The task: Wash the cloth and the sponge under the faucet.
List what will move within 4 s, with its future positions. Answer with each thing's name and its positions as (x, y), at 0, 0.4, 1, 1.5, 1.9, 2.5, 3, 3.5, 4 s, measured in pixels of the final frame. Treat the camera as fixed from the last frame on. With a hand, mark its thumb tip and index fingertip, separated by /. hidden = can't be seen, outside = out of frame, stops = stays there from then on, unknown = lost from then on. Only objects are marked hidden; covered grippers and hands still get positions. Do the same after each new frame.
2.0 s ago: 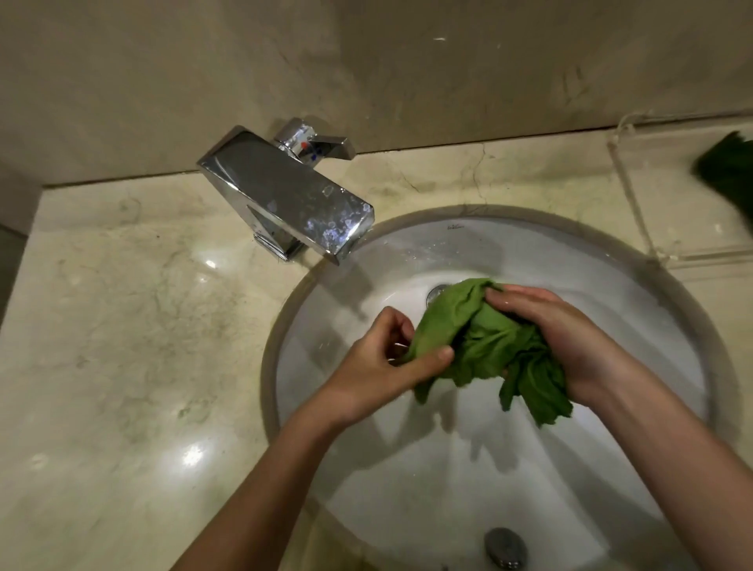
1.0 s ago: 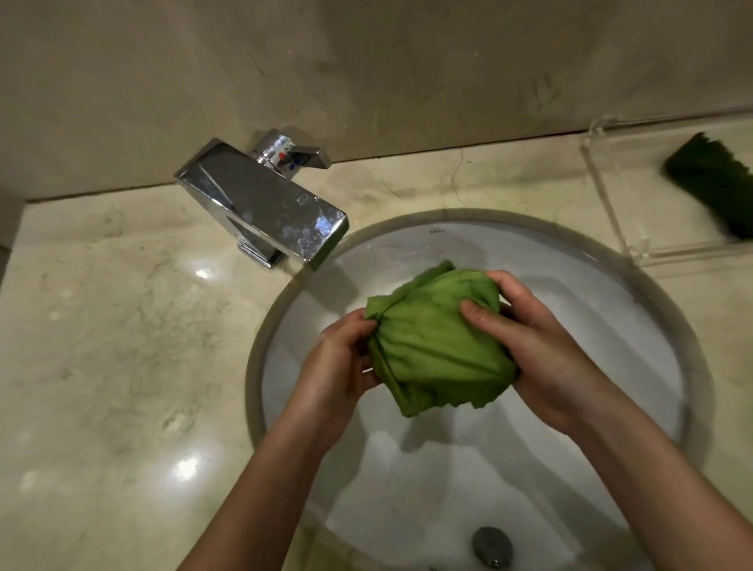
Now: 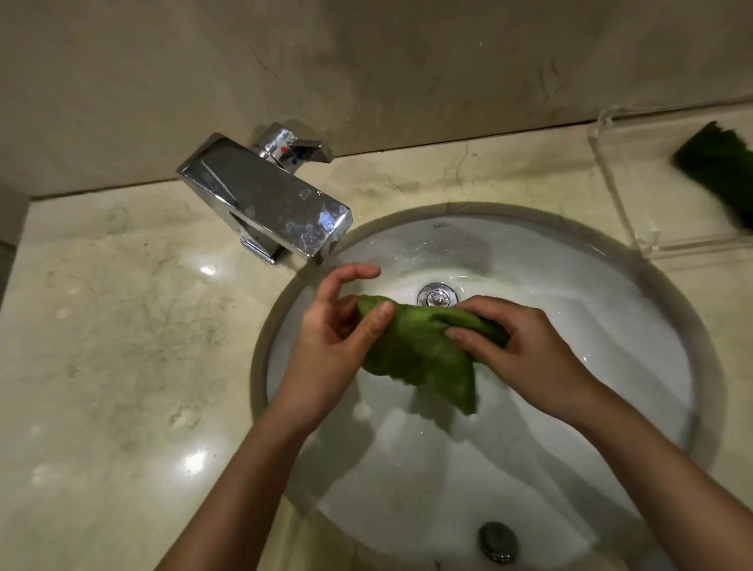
light green cloth: (426, 346) (426, 324) (433, 291) (457, 336) (434, 313) (433, 327) (445, 333) (436, 362) (662, 290)
left hand: (396, 302)/(386, 273) (376, 312)/(376, 303) (441, 293)/(428, 292) (445, 348)/(428, 289) (424, 312)/(426, 303) (388, 291)/(433, 299) (423, 308)/(421, 288) (436, 318)/(441, 294) (495, 283)/(503, 271)
right hand: (444, 328)/(438, 322) (462, 310)/(450, 298) (450, 290)/(434, 286) (470, 285)/(437, 273) (468, 270)/(447, 259) (453, 372)/(430, 358) (469, 333)/(461, 313) (446, 346)/(442, 325) (705, 256)/(709, 234)

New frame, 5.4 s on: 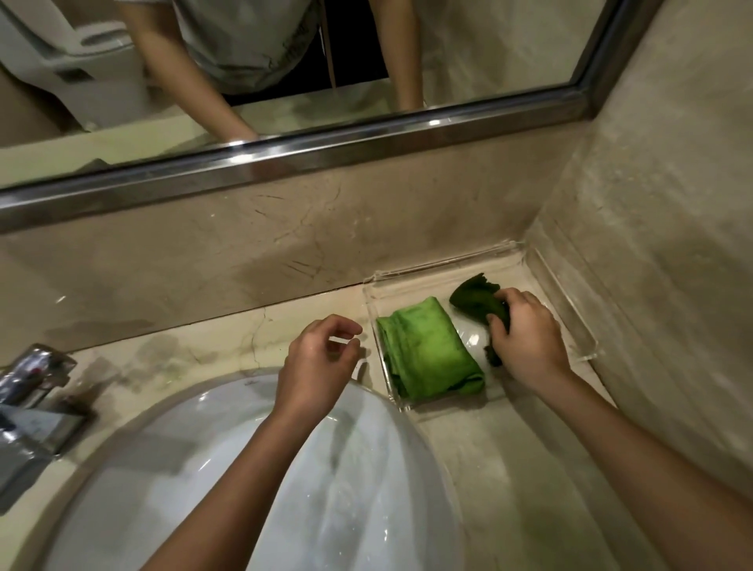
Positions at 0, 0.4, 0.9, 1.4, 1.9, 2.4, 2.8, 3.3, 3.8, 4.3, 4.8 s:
dark green sponge pad: (485, 307) (404, 357) (196, 480) (146, 500) (147, 493) (123, 506) (129, 513) (159, 471) (157, 490) (160, 501) (130, 521)
chrome faucet handle: (56, 367) (56, 367) (56, 367) (61, 366) (76, 351) stops
left hand: (354, 341)/(363, 334) (323, 397)/(333, 390) (179, 473)/(194, 447) (120, 488)/(124, 466) (114, 483)/(129, 452) (83, 498)/(114, 492) (150, 518)/(140, 503) (104, 502)/(127, 489) (121, 477)/(145, 461) (129, 480)/(162, 463) (140, 455)/(135, 479)
right hand: (494, 310)/(498, 292) (402, 359)/(399, 330) (188, 485)/(189, 453) (36, 378)/(41, 375) (146, 441)/(149, 440) (140, 470)/(116, 461) (135, 484)/(133, 495) (153, 446)/(135, 441) (163, 447)/(152, 439) (179, 447)/(168, 444) (113, 451)/(128, 481)

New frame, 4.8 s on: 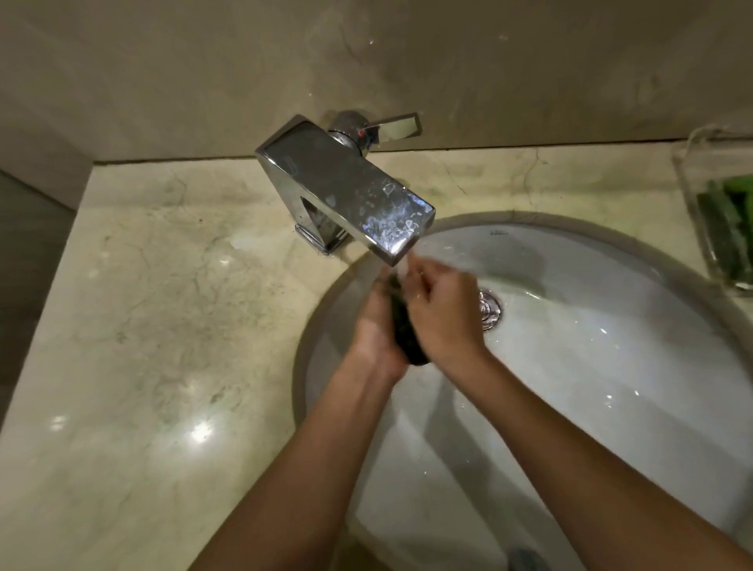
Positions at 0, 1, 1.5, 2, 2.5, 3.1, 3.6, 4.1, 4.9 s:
dark green sponge pad: (405, 327) (439, 306) (415, 321) (389, 333) (415, 315) (408, 319) (427, 318) (427, 303) (389, 326)
left hand: (398, 272)/(422, 287) (400, 288)/(414, 308) (384, 276)/(405, 288) (384, 286)/(417, 307) (391, 269)/(418, 278) (382, 277)/(414, 291) (412, 291)/(433, 300) (394, 308)/(401, 304) (390, 291)/(405, 306)
right hand: (403, 254)/(406, 289) (455, 263)/(457, 255) (437, 290)/(416, 286) (394, 287)/(397, 318) (437, 245)/(421, 281) (403, 285)/(394, 298) (423, 240)/(420, 283) (458, 258)/(429, 261) (402, 297)/(406, 312)

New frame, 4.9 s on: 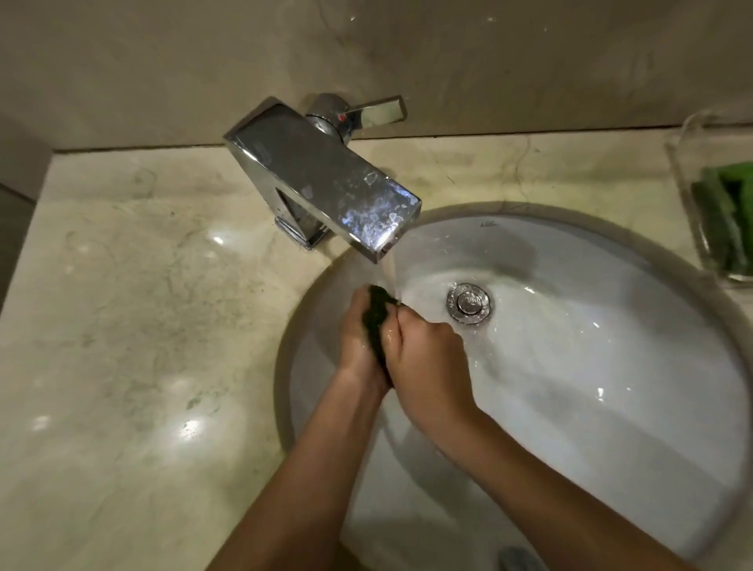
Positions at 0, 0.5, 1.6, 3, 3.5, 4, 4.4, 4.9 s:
dark green sponge pad: (375, 324) (407, 303) (376, 305) (415, 314) (409, 306) (407, 320) (405, 345) (403, 351)
left hand: (377, 287)/(392, 303) (400, 303)/(403, 294) (376, 282)/(393, 292) (386, 287)/(402, 310) (392, 292)/(398, 293) (394, 290)/(403, 302) (376, 296)/(391, 297) (386, 281)/(401, 286)
right hand: (389, 295)/(393, 309) (417, 269)/(413, 271) (396, 268)/(383, 302) (432, 253)/(413, 287) (387, 295)/(396, 271) (402, 279)/(400, 289) (421, 293)/(414, 314) (402, 276)/(399, 306)

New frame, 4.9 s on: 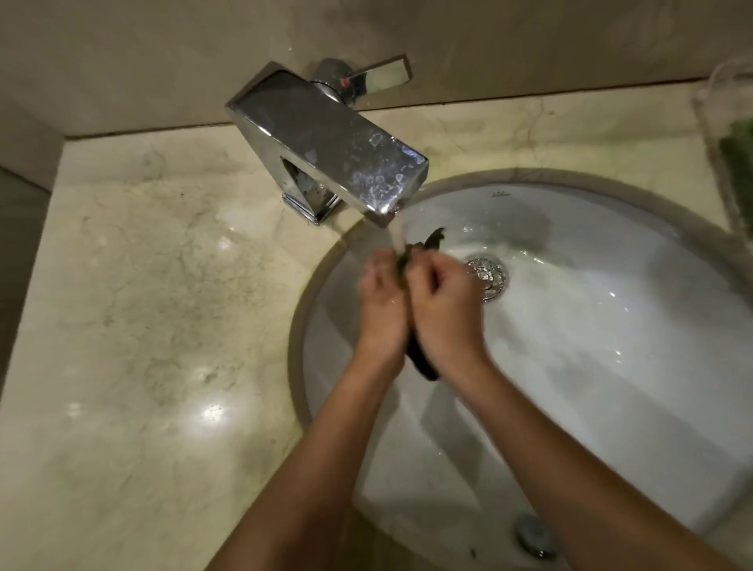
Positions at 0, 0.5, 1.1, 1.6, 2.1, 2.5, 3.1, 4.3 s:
dark green sponge pad: (414, 324) (417, 317) (417, 278) (417, 304) (431, 301) (422, 299) (479, 326) (446, 313)
chrome faucet handle: (384, 77) (384, 77) (387, 77) (376, 91) stops
left hand: (395, 255)/(411, 260) (386, 253)/(405, 270) (392, 249)/(397, 270) (395, 257)/(400, 275) (378, 280)/(442, 280) (428, 272)/(462, 275) (449, 302)/(455, 295) (470, 302)/(480, 291)
right hand: (411, 247)/(409, 279) (414, 245)/(423, 265) (428, 124)/(404, 67) (420, 277)/(429, 194) (427, 295)/(438, 267) (387, 281)/(407, 291) (486, 254)/(484, 300) (434, 326)/(429, 268)

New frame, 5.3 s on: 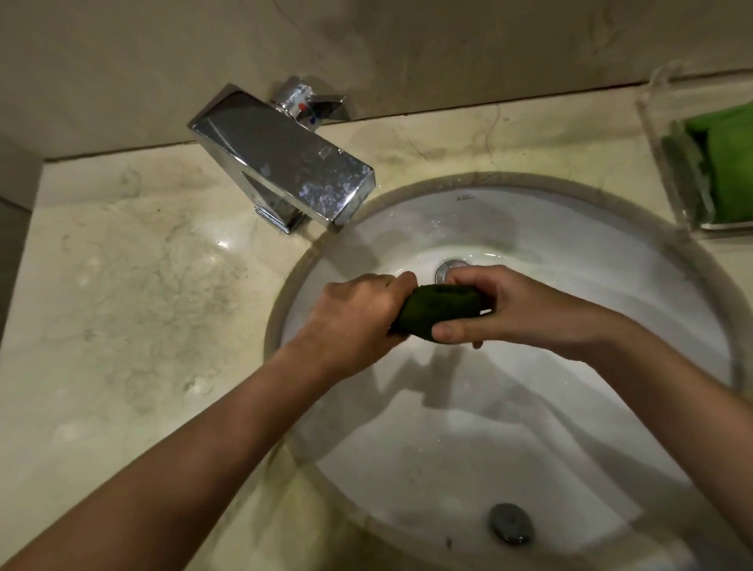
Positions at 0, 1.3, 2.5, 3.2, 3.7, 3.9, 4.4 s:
dark green sponge pad: (435, 310) (433, 304) (422, 337) (436, 366) (436, 337) (431, 339) (437, 335)
left hand: (412, 318)/(409, 288) (412, 310)/(419, 297) (451, 372)/(419, 325) (399, 346)/(405, 350) (410, 322)/(414, 324) (408, 332)/(405, 333) (441, 379)/(422, 354)
right hand: (433, 329)/(439, 313) (437, 303)/(437, 307) (429, 331)/(433, 318) (422, 411)/(436, 401) (419, 371)/(444, 354) (425, 338)/(454, 343) (456, 301)/(462, 315)

